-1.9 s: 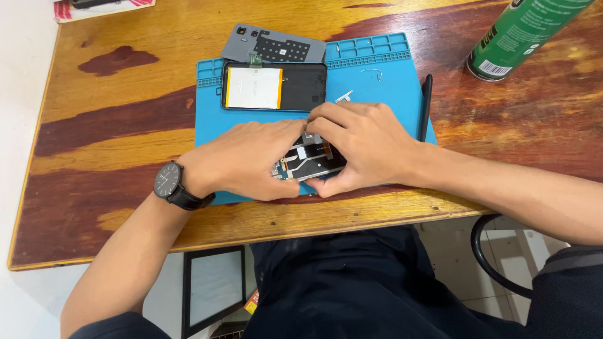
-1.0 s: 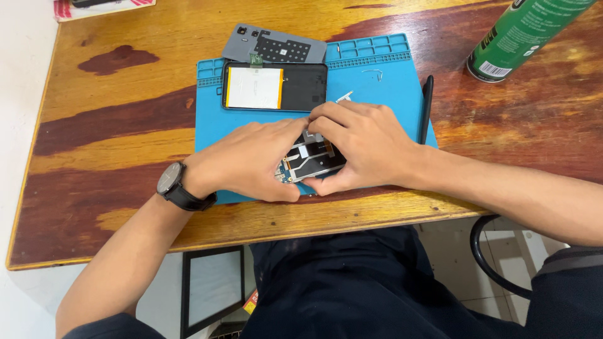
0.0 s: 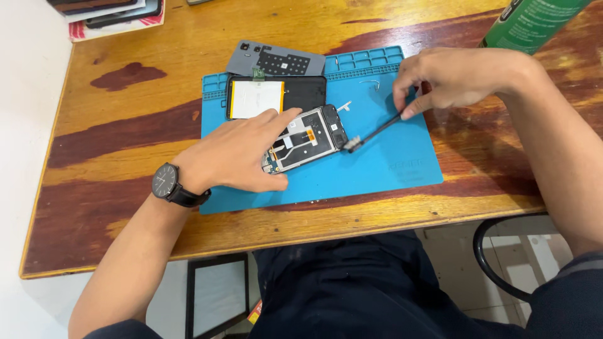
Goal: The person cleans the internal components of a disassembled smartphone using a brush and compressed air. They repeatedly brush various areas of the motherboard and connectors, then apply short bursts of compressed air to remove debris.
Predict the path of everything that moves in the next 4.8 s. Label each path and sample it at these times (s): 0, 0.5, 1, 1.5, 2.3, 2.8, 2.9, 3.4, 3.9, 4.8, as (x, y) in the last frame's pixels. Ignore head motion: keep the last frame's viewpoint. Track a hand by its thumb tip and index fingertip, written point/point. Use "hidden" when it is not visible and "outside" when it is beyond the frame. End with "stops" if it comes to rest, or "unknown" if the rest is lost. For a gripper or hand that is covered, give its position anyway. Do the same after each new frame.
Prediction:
black cleaning brush: (391, 121) (364, 119) (348, 136) (344, 136) (340, 143) (336, 126) (332, 133) (334, 123) (351, 106) (347, 112)
left hand: (280, 181)/(296, 108) (283, 182)/(300, 115) (283, 186)/(299, 117) (284, 186)/(300, 116) (283, 183)/(299, 114) (285, 183)/(302, 117) (285, 185)/(300, 117) (293, 188)/(293, 102) stops
right hand: (402, 121)/(405, 112) (374, 112)/(381, 112) (361, 129)/(369, 130) (354, 131)/(362, 129) (353, 137)/(366, 127) (349, 125)/(361, 115) (344, 128)/(353, 116) (347, 118)/(360, 112) (359, 106)/(376, 100) (356, 115)/(374, 109)

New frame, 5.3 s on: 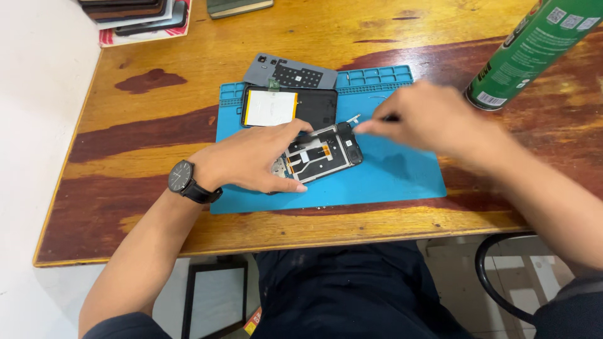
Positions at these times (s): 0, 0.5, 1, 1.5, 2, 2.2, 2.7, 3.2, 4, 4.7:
black cleaning brush: (348, 132) (339, 142) (343, 132) (368, 109) (358, 113) (363, 115) (358, 111) (355, 120) (362, 110) (367, 114)
left hand: (301, 192)/(307, 132) (299, 192)/(306, 131) (300, 193)/(306, 130) (301, 193)/(306, 130) (298, 193)/(302, 136) (301, 194)/(305, 132) (300, 193)/(303, 135) (300, 192)/(308, 132) (303, 192)/(314, 127) (302, 194)/(312, 143)
right hand: (359, 136)/(374, 127) (352, 142)/(365, 131) (356, 137)/(368, 131) (381, 110)/(394, 97) (368, 120)/(380, 102) (373, 119)/(388, 103) (369, 111)/(386, 99) (368, 120)/(383, 106) (377, 114)/(387, 101) (380, 114)/(393, 97)

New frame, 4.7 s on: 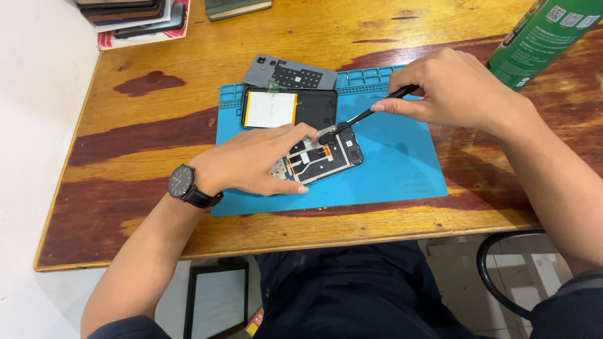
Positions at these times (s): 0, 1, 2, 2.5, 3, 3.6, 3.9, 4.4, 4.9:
opened smartphone with exposed circuit board: (317, 155) (316, 155) (313, 159) (315, 155) (314, 155) (312, 157) (300, 163) (300, 167) (300, 160)
black cleaning brush: (367, 113) (371, 112) (373, 110) (356, 118) (335, 136) (357, 122) (342, 132) (368, 127) (349, 126)
left hand: (302, 193)/(313, 142) (303, 192)/(315, 146) (299, 158)/(296, 158) (293, 181)/(297, 146) (302, 190)/(309, 133) (302, 191)/(312, 129) (292, 195)/(310, 138) (299, 197)/(306, 140) (303, 190)/(302, 137)
right hand: (381, 112)/(394, 95) (384, 108)/(401, 97) (385, 107)/(402, 97) (366, 123)/(380, 117) (346, 138)/(359, 135) (364, 127)/(382, 123) (350, 133)/(368, 129) (371, 128)/(391, 129) (358, 130)/(374, 123)

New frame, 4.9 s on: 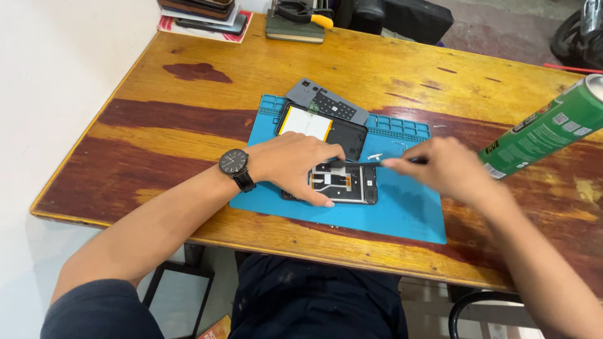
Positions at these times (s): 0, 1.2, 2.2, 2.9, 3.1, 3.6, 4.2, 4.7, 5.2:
black cleaning brush: (377, 164) (397, 166) (362, 192) (375, 166) (372, 169) (363, 174) (377, 164) (384, 166) (379, 170)
right hand: (386, 169)/(397, 168) (401, 169)/(420, 174) (373, 193)/(389, 191) (385, 170)/(400, 171) (383, 175)/(399, 175) (373, 176)/(391, 177) (387, 169)/(403, 166) (392, 168)/(408, 169) (386, 173)/(404, 178)

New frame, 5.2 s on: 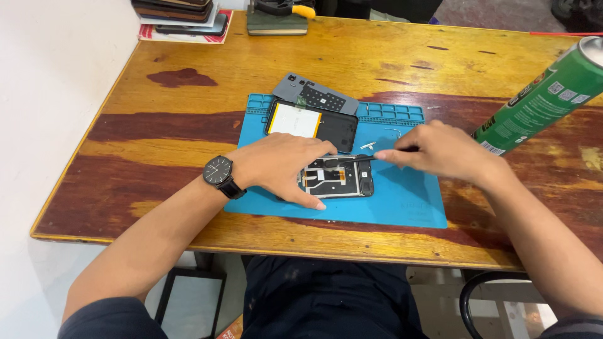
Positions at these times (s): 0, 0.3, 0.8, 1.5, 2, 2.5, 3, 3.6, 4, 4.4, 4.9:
black cleaning brush: (370, 158) (367, 178) (369, 175) (384, 175) (372, 178) (365, 183) (360, 183) (366, 172) (376, 160) (388, 168) (397, 159)
right hand: (378, 161)/(398, 164) (375, 178)/(398, 182) (380, 175)/(412, 175) (394, 176)/(431, 174) (386, 178)/(419, 176) (379, 187)/(411, 182) (374, 186)/(408, 180) (379, 174)/(413, 170) (388, 165)/(428, 165) (399, 173)/(431, 165) (406, 157)/(431, 157)

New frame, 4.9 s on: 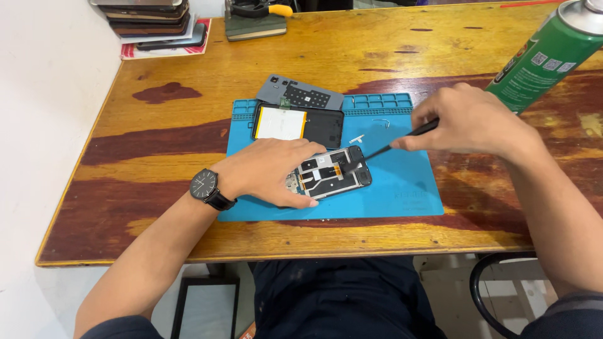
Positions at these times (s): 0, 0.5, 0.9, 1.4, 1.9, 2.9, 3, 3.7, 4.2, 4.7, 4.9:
opened smartphone with exposed circuit board: (323, 175) (315, 166) (306, 131) (317, 132) (314, 131) (307, 131) (309, 134) (331, 159) stops
black cleaning brush: (388, 148) (383, 127) (381, 129) (380, 131) (390, 120) (386, 116) (384, 120) (371, 197) stops
left hand: (311, 204)/(322, 152) (305, 173)/(316, 128) (296, 122)/(285, 83) (314, 123)/(314, 109) (308, 115)/(306, 105) (297, 106)/(297, 104) (297, 110)/(299, 106) (312, 138)/(324, 138) (316, 149)/(323, 141) (320, 170)/(324, 155) (319, 169)/(323, 156)
right hand: (396, 146)/(423, 142) (395, 127)/(433, 124) (392, 129)/(428, 129) (389, 135)/(421, 118) (398, 127)/(432, 104) (397, 121)/(431, 103) (396, 125)/(429, 110) (347, 191)/(343, 128) (343, 182)/(333, 155) (342, 170)/(337, 154) (344, 170)/(336, 149)

